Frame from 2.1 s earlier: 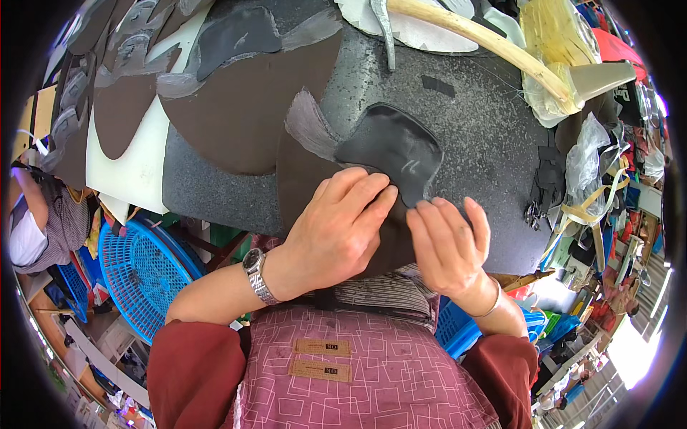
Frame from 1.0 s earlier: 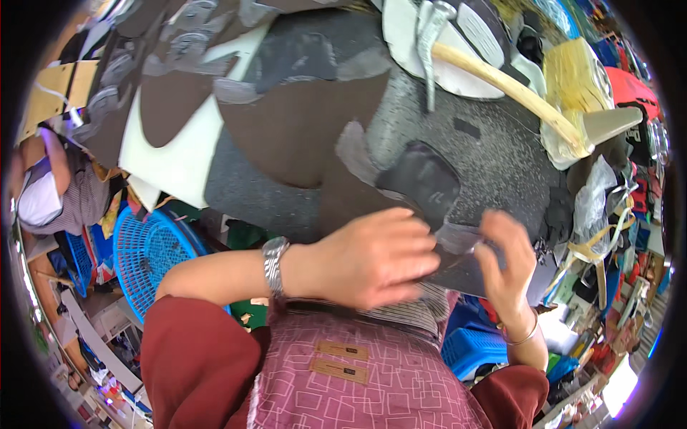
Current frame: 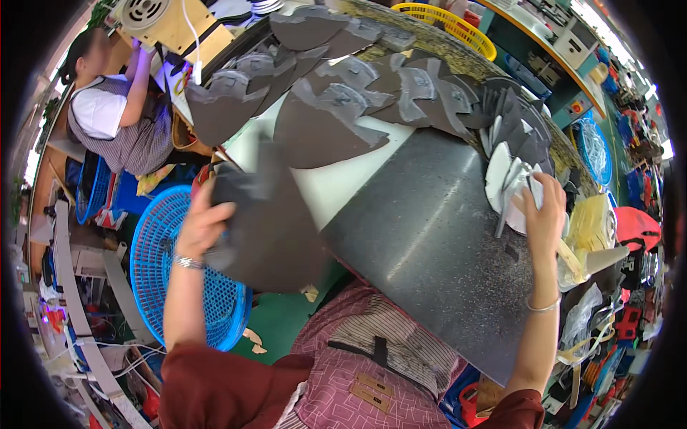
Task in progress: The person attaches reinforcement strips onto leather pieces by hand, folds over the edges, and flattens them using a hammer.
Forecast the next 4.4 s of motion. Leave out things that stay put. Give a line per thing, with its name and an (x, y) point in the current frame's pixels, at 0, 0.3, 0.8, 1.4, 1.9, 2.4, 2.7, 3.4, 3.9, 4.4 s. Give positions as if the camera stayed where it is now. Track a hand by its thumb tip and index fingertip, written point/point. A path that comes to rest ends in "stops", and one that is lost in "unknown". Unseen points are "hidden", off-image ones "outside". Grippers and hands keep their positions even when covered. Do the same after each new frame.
metal hammer with wooden handle: (540, 214) (530, 208) (508, 258) (544, 309) (479, 366) (479, 360) (484, 357) (486, 349) (499, 367) (496, 360)
brown leather upper with black lining: (261, 223) (186, 251) stops
brown leather upper with black lining: (322, 129) (322, 129) (339, 144) (454, 335) (420, 345) (432, 352) (434, 356) (438, 361) (428, 348) (445, 357)
left hand: (229, 206)/(230, 173) (151, 246)/(137, 241) (350, 101)/(339, 88) (483, 305)/(499, 291) (460, 308)/(468, 305) (442, 315)/(461, 308) (444, 313)/(458, 309) (443, 315)/(458, 311) (476, 318)/(481, 313) (465, 314)/(478, 312)
right hand: (527, 192)/(537, 175) (516, 207)/(517, 188) (490, 250)/(497, 241) (531, 307)/(534, 299) (468, 358)/(480, 342) (483, 353)/(491, 335) (485, 347)/(493, 329) (492, 338)/(498, 322) (494, 360)/(501, 344) (504, 349)/(512, 332)

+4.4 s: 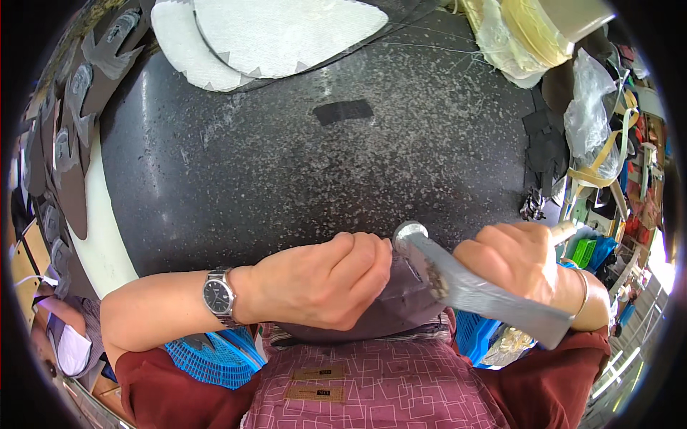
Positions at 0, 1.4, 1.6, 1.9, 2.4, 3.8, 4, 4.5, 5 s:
metal hammer with wooden handle: (467, 287) (439, 293) (436, 291) (432, 291) (430, 289) (417, 302) (420, 298) (411, 307) (414, 310)
brown leather upper with black lining: (392, 302) (382, 305) (386, 307) (380, 315) (370, 320) (370, 322) (376, 319) (377, 318) (382, 326)
left hand: (360, 259)/(377, 248) (338, 289)/(347, 268) (338, 288)/(347, 270) (330, 295)/(347, 275) (327, 313)/(334, 288) (341, 309)/(335, 293) (335, 303)/(335, 290) (339, 312)/(333, 292) (335, 316)/(349, 294)
right hand: (465, 280)/(463, 251) (445, 290)/(431, 264) (436, 293)/(424, 265) (433, 291)/(418, 270) (422, 301)/(406, 275) (412, 306)/(403, 287) (412, 306)/(397, 284) (408, 310)/(384, 292) (400, 311)/(388, 299)

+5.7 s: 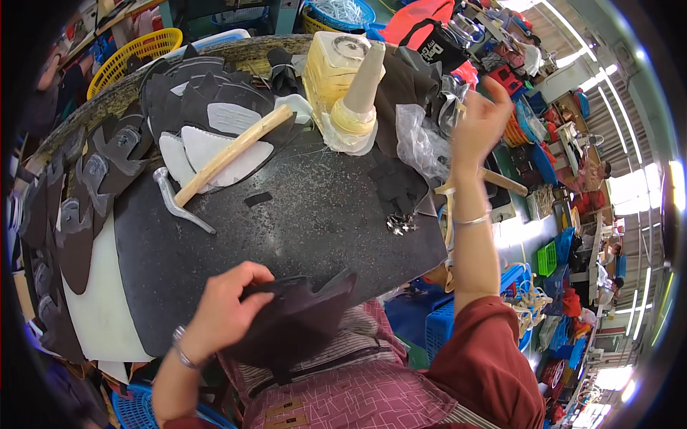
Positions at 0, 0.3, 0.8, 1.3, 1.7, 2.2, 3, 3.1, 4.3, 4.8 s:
brown leather upper with black lining: (290, 320) (274, 320) (273, 322) (260, 301) (260, 301) (260, 301) (265, 323) (264, 323) (266, 315) (276, 312)
white reinforcement tape with tan backing: (449, 191) (461, 174) (467, 182) (505, 211) (500, 263) (487, 248) (333, 307) (335, 305) (309, 285) (320, 286)
left hand: (269, 297)/(265, 279) (258, 285)/(258, 267) (254, 286)/(253, 268) (422, 279)/(432, 210) (441, 310)/(440, 305) (364, 364)/(374, 360) (254, 302)/(251, 279) (254, 303)/(252, 280) (252, 295)/(252, 287) (268, 286)/(265, 275)
right hand: (475, 95)/(481, 84) (472, 115)/(471, 114) (497, 160)/(496, 139) (561, 164)/(546, 152) (588, 208)/(577, 197) (571, 182)/(557, 178) (271, 297)/(263, 293) (269, 295)/(262, 292) (304, 284)/(298, 279) (336, 284)/(332, 277)

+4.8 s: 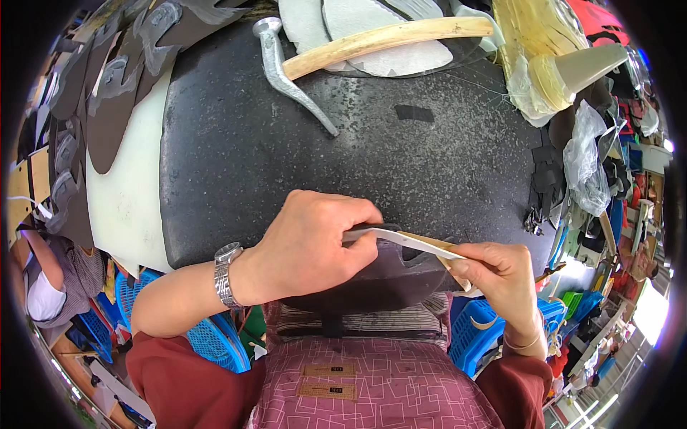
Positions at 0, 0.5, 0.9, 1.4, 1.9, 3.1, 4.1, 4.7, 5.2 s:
brown leather upper with black lining: (381, 279) (372, 293) (372, 284) (360, 274) (375, 275) (383, 276) (371, 281) (368, 281) (356, 276)
white reinforcement tape with tan backing: (419, 243) (424, 284) (599, 227) (603, 208) stops
left hand: (380, 236)/(379, 218) (396, 265)/(397, 254) (378, 265)/(382, 224) (384, 301)/(393, 304) (370, 254)/(372, 221) (344, 274)/(369, 256) (335, 313)/(368, 245) (329, 271)/(361, 261) (314, 313)/(348, 269)
right hand: (454, 263)/(450, 250) (452, 313)/(449, 306) (634, 207)/(630, 201) (410, 264)/(406, 247) (402, 266)/(397, 231) (410, 273)/(403, 254) (413, 266)/(407, 257) (432, 267)/(397, 255) (409, 302)/(381, 266)

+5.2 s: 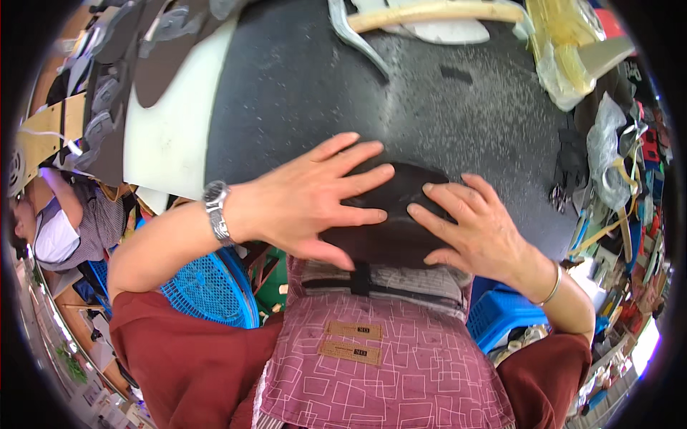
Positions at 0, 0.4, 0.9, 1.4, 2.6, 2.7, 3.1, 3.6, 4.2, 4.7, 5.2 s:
metal hammer with wooden handle: (392, 15) (392, 15) (379, 25) (510, 85) (484, 244) (485, 240) (483, 225) (492, 219) (503, 223) (500, 202) (484, 206)
brown leather upper with black lining: (392, 220) (359, 195) (151, 93) stops
brown leather upper with gray edge: (170, 54) (170, 54) (203, 38) outside (407, 238) (408, 237) (407, 240) (417, 241) (403, 247) (423, 234) (425, 238)
left hand: (345, 253)/(385, 210) (322, 165)/(323, 143) (182, 20)/(179, 9) unknown
right hand: (437, 260)/(416, 213) (458, 64)/(450, 40) (406, 37)/(403, 27) (505, 119)/(501, 119) (470, 252)/(478, 232) (473, 253)/(478, 230) (470, 239)/(482, 221) (481, 231)/(488, 204) (486, 237)/(493, 212) (491, 223)/(496, 196) (482, 225)/(487, 197)

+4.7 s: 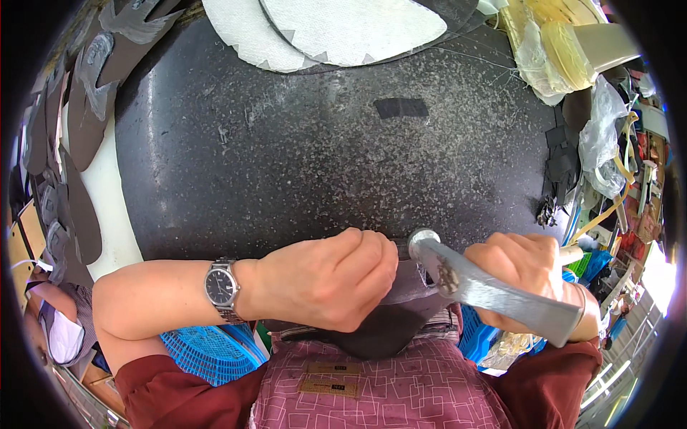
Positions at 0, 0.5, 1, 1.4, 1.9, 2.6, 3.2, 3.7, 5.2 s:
metal hammer with wooden handle: (474, 284) (455, 295) (450, 290) (444, 292) (445, 287) (445, 283) (423, 298) (421, 294) (403, 314)
brown leather upper with gray edge: (389, 313) (390, 317) (386, 315) (379, 321) (370, 324) (367, 334) (371, 326) (351, 323) (391, 335)
left hand: (364, 266)/(384, 251) (358, 284)/(365, 255) (354, 285)/(361, 260) (342, 288)/(355, 267) (334, 300)/(341, 276) (352, 281)/(348, 264) (339, 287)/(337, 272) (335, 284)/(328, 267) (367, 311)/(352, 290)
right hand: (467, 290)/(471, 264) (456, 296)/(459, 270) (447, 291)/(450, 266) (443, 291)/(438, 272) (437, 294)/(426, 270) (431, 284)/(425, 264) (421, 296)/(414, 275) (415, 285)/(412, 271) (402, 299)/(390, 285)

